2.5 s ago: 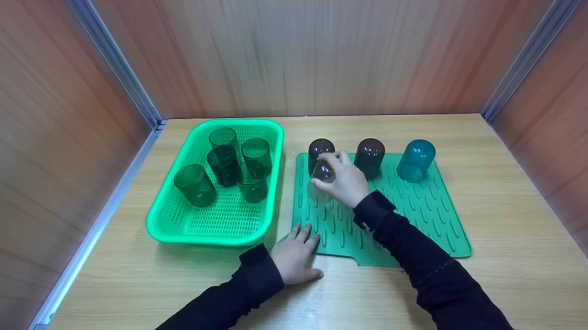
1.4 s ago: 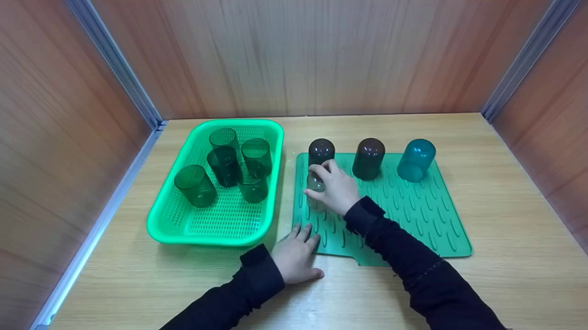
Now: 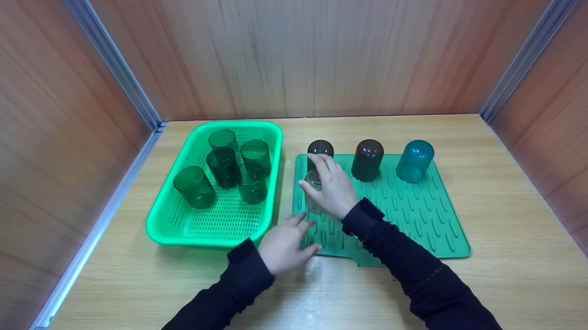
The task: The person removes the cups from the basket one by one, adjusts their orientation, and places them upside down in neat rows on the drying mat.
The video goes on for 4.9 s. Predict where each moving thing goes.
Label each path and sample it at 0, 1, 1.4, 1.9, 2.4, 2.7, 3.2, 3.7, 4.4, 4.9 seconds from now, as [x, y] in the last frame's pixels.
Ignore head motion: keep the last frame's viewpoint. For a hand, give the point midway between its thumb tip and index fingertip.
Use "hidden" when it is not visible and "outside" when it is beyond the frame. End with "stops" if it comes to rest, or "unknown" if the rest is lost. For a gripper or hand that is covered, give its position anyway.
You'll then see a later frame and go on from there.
amber plastic cup: [253, 184] [253, 184] [256, 186] [256, 187] [256, 185] [255, 171] [266, 156] [286, 162] [311, 176] [326, 178]
left hand: [314, 234] [254, 168] [254, 174] [253, 184] [252, 179] [249, 165] [258, 158] [273, 165] [299, 185] [310, 193]
right hand: [299, 169] [265, 197] [257, 213] [257, 214] [257, 215] [256, 210] [260, 203] [296, 161] [318, 160] [329, 162]

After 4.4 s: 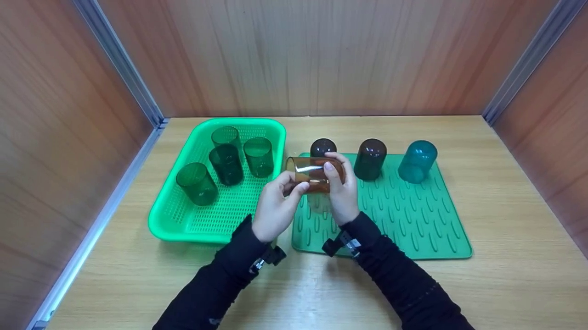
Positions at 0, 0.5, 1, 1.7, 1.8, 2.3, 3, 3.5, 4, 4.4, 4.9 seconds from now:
amber plastic cup: [315, 174] [331, 177] [364, 172] [374, 185] [373, 187] [370, 190] [370, 190] [370, 190] [375, 191] stops
left hand: [303, 183] [313, 191] [325, 235] unknown
right hand: [321, 159] [332, 160] [362, 156] [364, 172] [363, 175] [358, 178] [356, 178] [355, 171] [343, 166] [324, 174] [288, 188]

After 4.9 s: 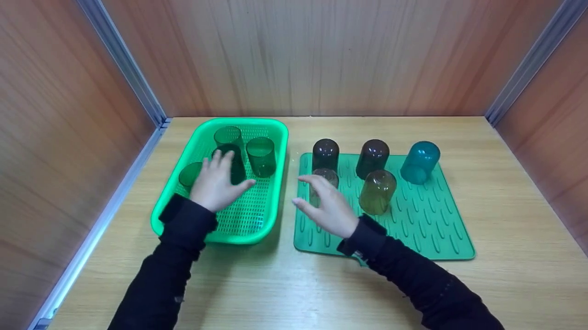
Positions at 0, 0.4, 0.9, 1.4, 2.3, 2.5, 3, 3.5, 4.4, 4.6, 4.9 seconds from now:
amber plastic cup: [191, 179] [191, 179] [203, 180] [203, 182] [231, 177] [242, 172] [280, 176] [303, 181] [381, 168] [402, 165] [425, 165]
left hand: [238, 166] [214, 166] [204, 170] [203, 183] [227, 174] [235, 171] [269, 175] [291, 184] [320, 213] [323, 226] [325, 234]
right hand: [291, 188] [272, 194] [264, 197] [263, 198] [264, 195] [271, 188] [290, 163] [301, 171] [381, 159] [402, 155] [422, 153]

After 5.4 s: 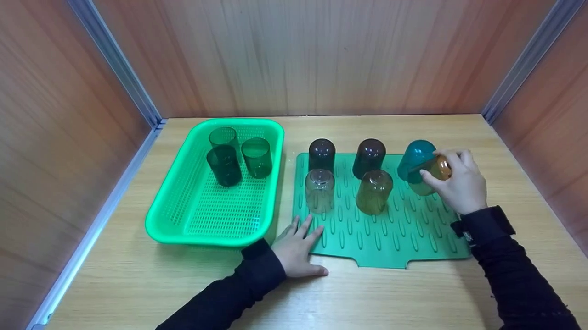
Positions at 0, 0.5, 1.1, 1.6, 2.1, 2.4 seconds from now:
amber plastic cup: [430, 175] [422, 189] stops
right hand: [424, 163] [411, 179] [408, 179] [408, 176] [396, 167] unknown

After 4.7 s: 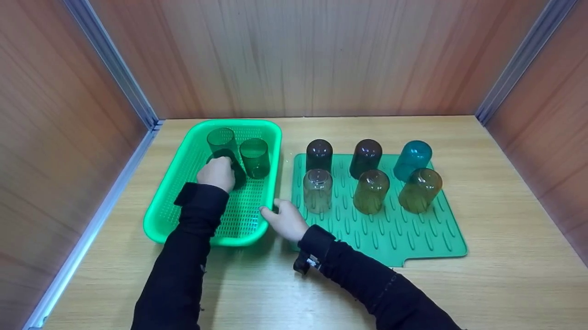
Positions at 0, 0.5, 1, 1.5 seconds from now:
dark smoky plastic cup: [229, 170] [236, 166] [258, 159] hidden
left hand: [226, 169] [233, 166] [254, 163] unknown
right hand: [261, 211] [256, 209] [270, 183] unknown

